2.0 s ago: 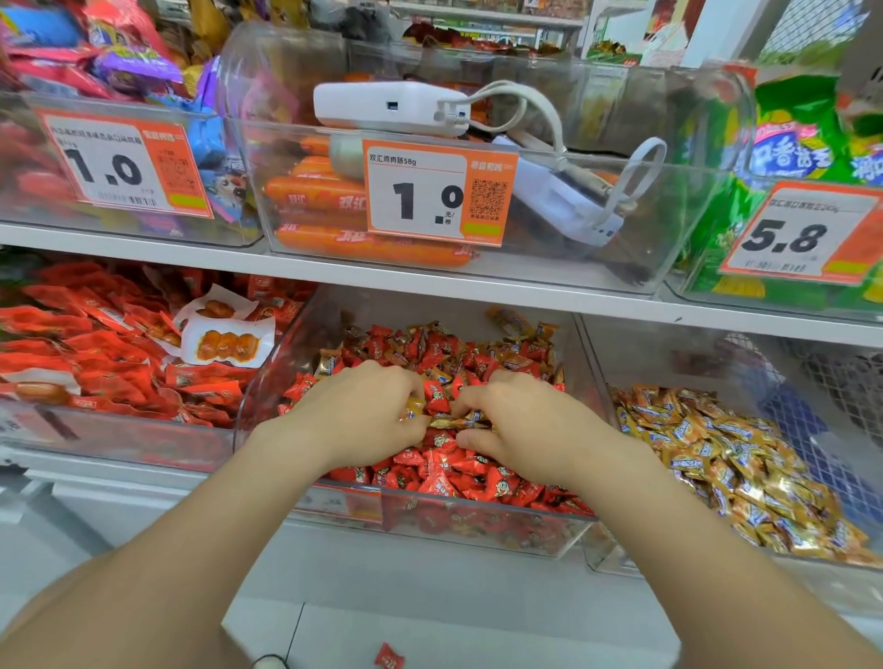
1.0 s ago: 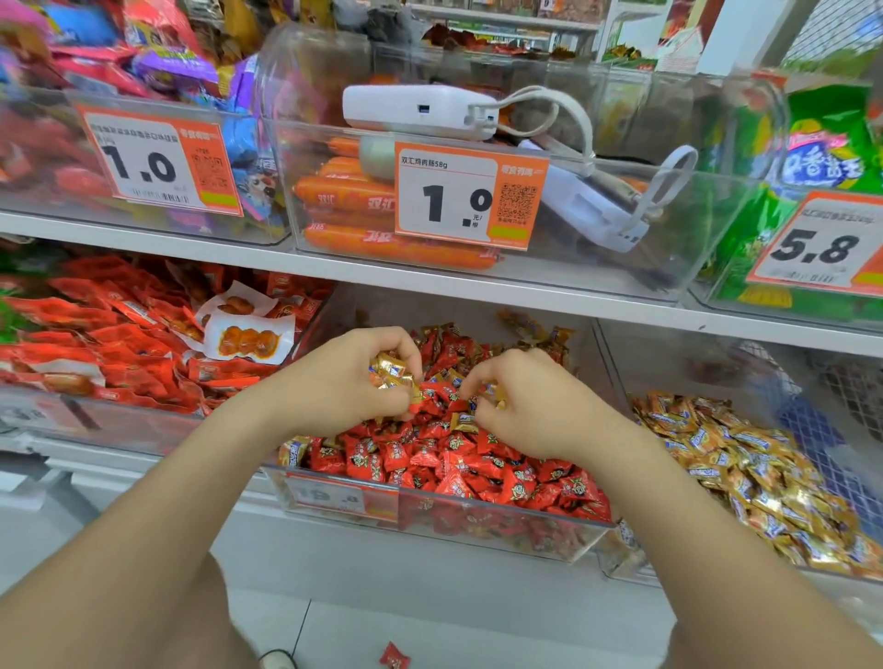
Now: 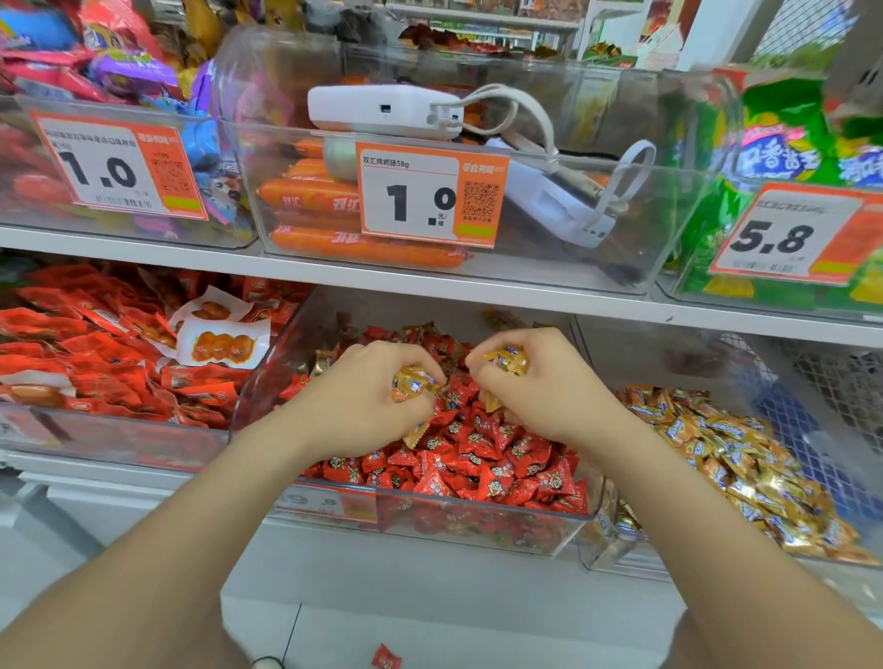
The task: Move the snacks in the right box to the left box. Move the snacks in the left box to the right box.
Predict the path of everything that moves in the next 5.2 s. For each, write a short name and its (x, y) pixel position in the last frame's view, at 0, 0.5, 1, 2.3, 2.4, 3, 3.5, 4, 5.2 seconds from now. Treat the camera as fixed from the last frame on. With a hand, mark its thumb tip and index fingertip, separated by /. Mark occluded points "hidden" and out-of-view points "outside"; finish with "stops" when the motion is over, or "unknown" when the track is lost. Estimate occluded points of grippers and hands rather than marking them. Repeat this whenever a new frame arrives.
handful of gold-wrapped candies: (413, 386) (451, 382) (541, 381) hidden hidden hidden hidden hidden hidden
handful of gold-wrapped candies: (505, 364) (553, 398) (695, 392) hidden hidden hidden hidden hidden hidden
left hand: (431, 394)/(448, 384) (465, 395)/(469, 363) (569, 392)/(576, 365) (423, 414)/(369, 392) (419, 427)/(343, 380) (402, 317)/(355, 336) (422, 311)/(367, 323) (441, 308)/(424, 326) (423, 480)/(424, 390)
right hand: (481, 363)/(470, 367) (513, 394)/(520, 404) (655, 378)/(658, 391) (506, 397)/(503, 384) (481, 392)/(512, 374) (465, 345)/(498, 349) (458, 328)/(491, 335) (437, 360)/(446, 363) (456, 512)/(457, 501)

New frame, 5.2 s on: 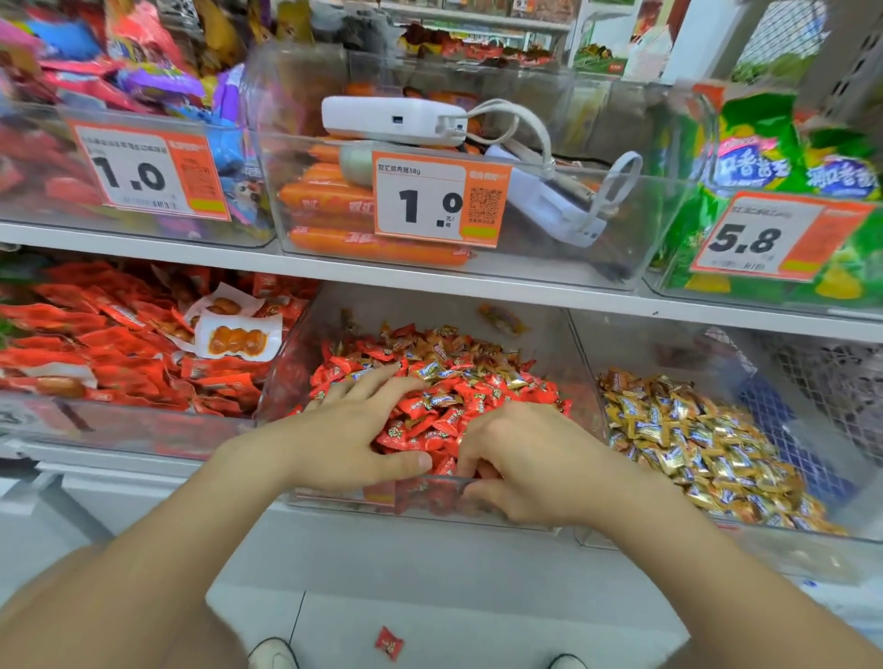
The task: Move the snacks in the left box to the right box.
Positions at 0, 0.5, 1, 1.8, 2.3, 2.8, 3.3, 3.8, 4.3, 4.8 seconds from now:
handful of gold-wrapped candies: hidden hidden hidden hidden hidden hidden (358, 336) (335, 366) (255, 343) (293, 436)
handful of gold-wrapped candies: hidden hidden hidden (509, 412) (552, 435) (489, 403) (431, 374) (397, 392) (391, 384) (384, 374)
left hand: (431, 462)/(430, 381) (458, 409)/(443, 368) (447, 421)/(445, 399) (402, 395)/(410, 408) (441, 423)/(437, 419) (433, 383)/(412, 398) (373, 345)/(370, 361) (368, 371)/(345, 394) (302, 328)/(278, 375) (303, 443)/(279, 411)
right hand: (462, 491)/(462, 481) (457, 486)/(483, 494) (517, 404)/(508, 413) (467, 378)/(487, 401) (515, 474)/(498, 455) (466, 380)/(450, 369) (406, 379)/(402, 392) (368, 404)/(386, 401) (330, 418)/(335, 420) (369, 372)/(355, 371)

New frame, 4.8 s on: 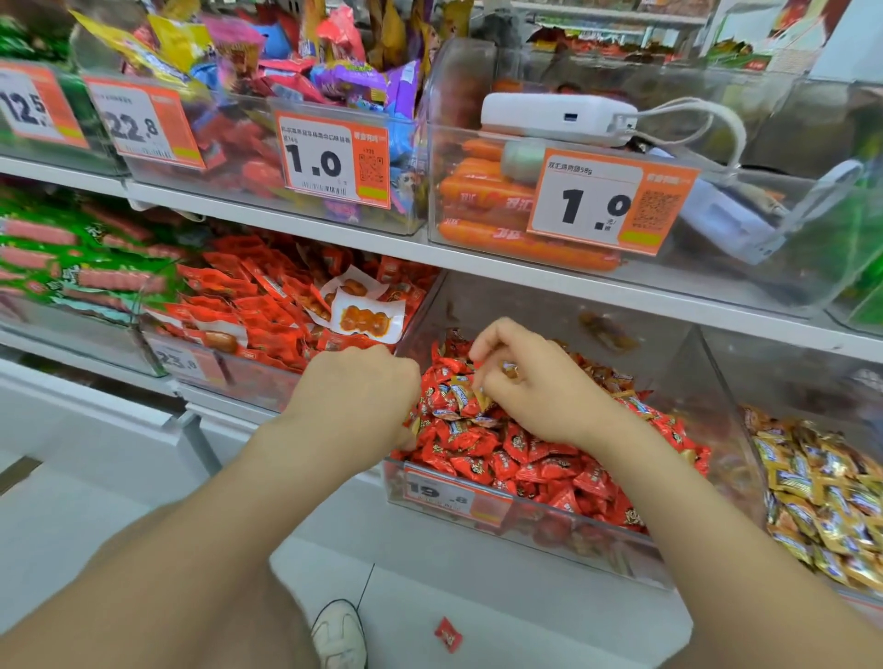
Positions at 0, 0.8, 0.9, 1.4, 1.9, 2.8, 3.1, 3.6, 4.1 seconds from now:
handful of gold-wrapped candies: (411, 418) (404, 381) (414, 372) hidden hidden (480, 412) (502, 360) (529, 372) (574, 390)
handful of gold-wrapped candies: (505, 372) (472, 406) (472, 402) (565, 368) (535, 371) (591, 376) (573, 388) (602, 367) (690, 410)
left hand: (421, 427)/(400, 392) (419, 379)/(399, 402) (442, 357)/(411, 388) (466, 398)/(460, 383) (478, 419)/(457, 402) (496, 417)/(489, 423) (526, 357)/(492, 369) (528, 375)/(533, 363) (615, 375)/(607, 368)
right hand: (489, 368)/(478, 365) (446, 411)/(447, 410) (452, 411)/(454, 419) (529, 353)/(558, 392) (517, 377)/(522, 358) (551, 382)/(568, 383) (529, 408)/(561, 387) (573, 370)/(573, 386) (682, 394)/(651, 393)

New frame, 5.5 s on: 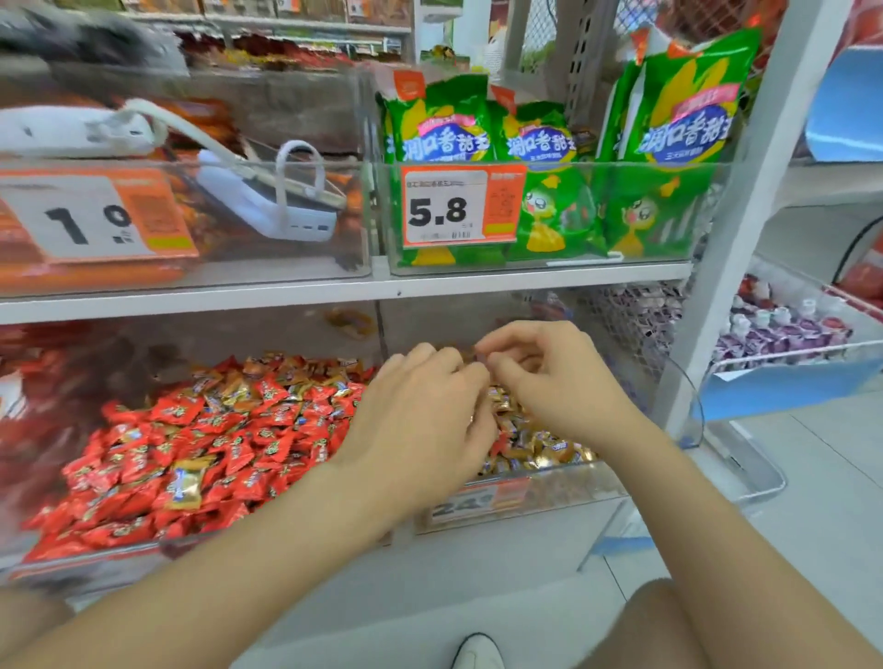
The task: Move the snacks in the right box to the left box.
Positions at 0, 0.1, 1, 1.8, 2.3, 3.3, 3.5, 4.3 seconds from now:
handful of gold-wrapped candies: hidden hidden hidden hidden hidden (259, 459) (272, 397) (268, 409)
left hand: (485, 404)/(473, 403) (410, 411)/(388, 427) (261, 383)/(243, 395) (203, 508)/(223, 382) (231, 507)/(235, 387) (220, 502)/(211, 497) (159, 421)/(130, 444) (205, 474)/(204, 447)
right hand: (497, 361)/(478, 357) (439, 366)/(421, 365) (275, 394)/(263, 386) (248, 500)/(218, 399) (261, 508)/(237, 404) (253, 468)/(238, 461) (263, 405)/(246, 417) (234, 421)/(240, 401)

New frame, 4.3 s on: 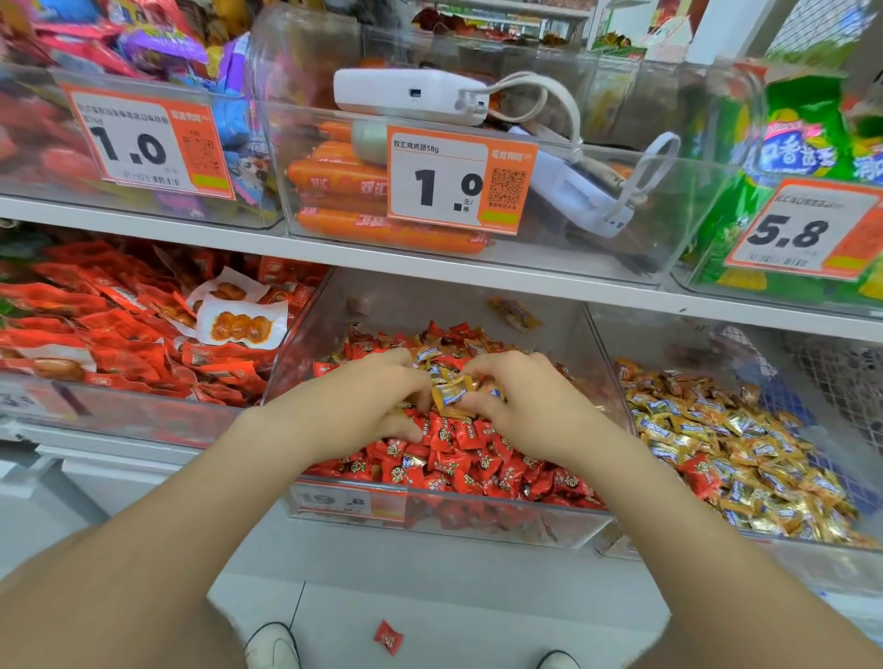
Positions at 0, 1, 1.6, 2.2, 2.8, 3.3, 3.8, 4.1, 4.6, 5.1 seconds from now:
handful of gold-wrapped candies: hidden hidden hidden (412, 374) (418, 372) (433, 375) (412, 341) (391, 367) (393, 364) (395, 361)
handful of gold-wrapped candies: (486, 390) (514, 346) (495, 360) (462, 383) (515, 345) (506, 398) (517, 373) (509, 379) (509, 398) (513, 356)
left hand: (425, 437)/(422, 410) (417, 374)/(409, 382) (380, 355)/(410, 352) (406, 388)/(414, 376) (427, 397)/(434, 379) (432, 392)/(420, 383) (411, 348)/(385, 369) (419, 363)/(389, 387) (413, 395)/(431, 365) (415, 383)/(399, 379)
right hand: (458, 394)/(457, 374) (483, 346)/(492, 353) (462, 351)/(456, 358) (442, 398)/(442, 367) (505, 351)/(480, 354) (481, 417)/(480, 386) (494, 379)/(532, 400) (477, 379)/(502, 404) (470, 414)/(489, 408) (491, 361)/(494, 363)

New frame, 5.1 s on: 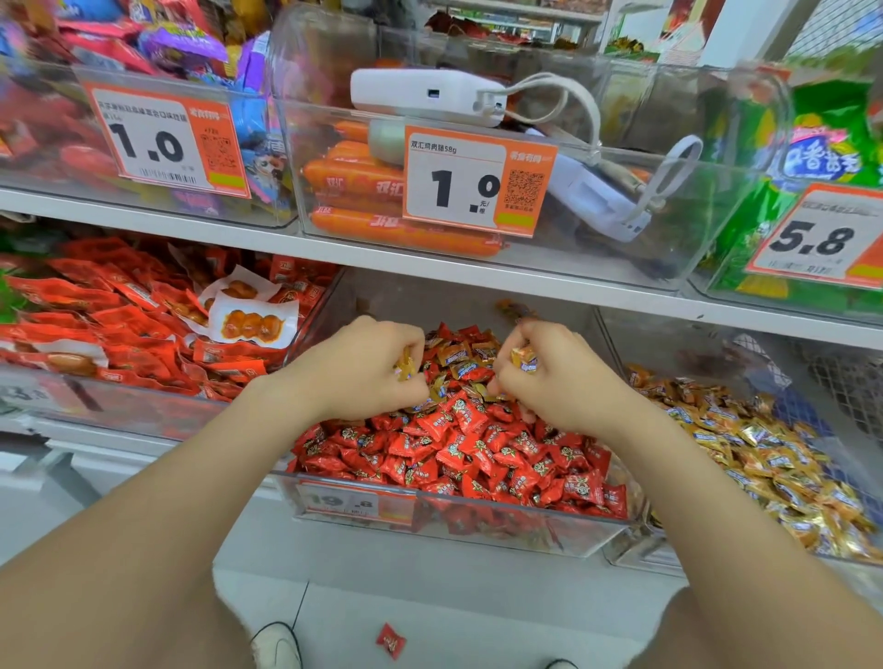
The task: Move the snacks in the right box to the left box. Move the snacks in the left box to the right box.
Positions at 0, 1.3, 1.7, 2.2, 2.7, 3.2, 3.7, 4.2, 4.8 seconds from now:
handful of gold-wrapped candies: (406, 363) (407, 384) (418, 354) (484, 386) (604, 401) hidden hidden hidden hidden
handful of gold-wrapped candies: (524, 360) (458, 369) (499, 370) (565, 377) (748, 415) hidden hidden hidden hidden
left hand: (425, 385)/(409, 381) (417, 398)/(392, 392) (435, 349)/(409, 365) (517, 358)/(533, 368) (638, 404)/(629, 417) (763, 474)/(725, 411) (731, 458)/(708, 458) (462, 362)/(468, 367) (440, 377)/(489, 359)
right hand: (502, 365)/(505, 367) (428, 387)/(433, 388) (472, 360)/(469, 363) (536, 352)/(509, 359) (700, 401)/(707, 399) (768, 468)/(780, 466) (758, 427)/(779, 462) (588, 394)/(539, 379) (508, 385)/(494, 363)

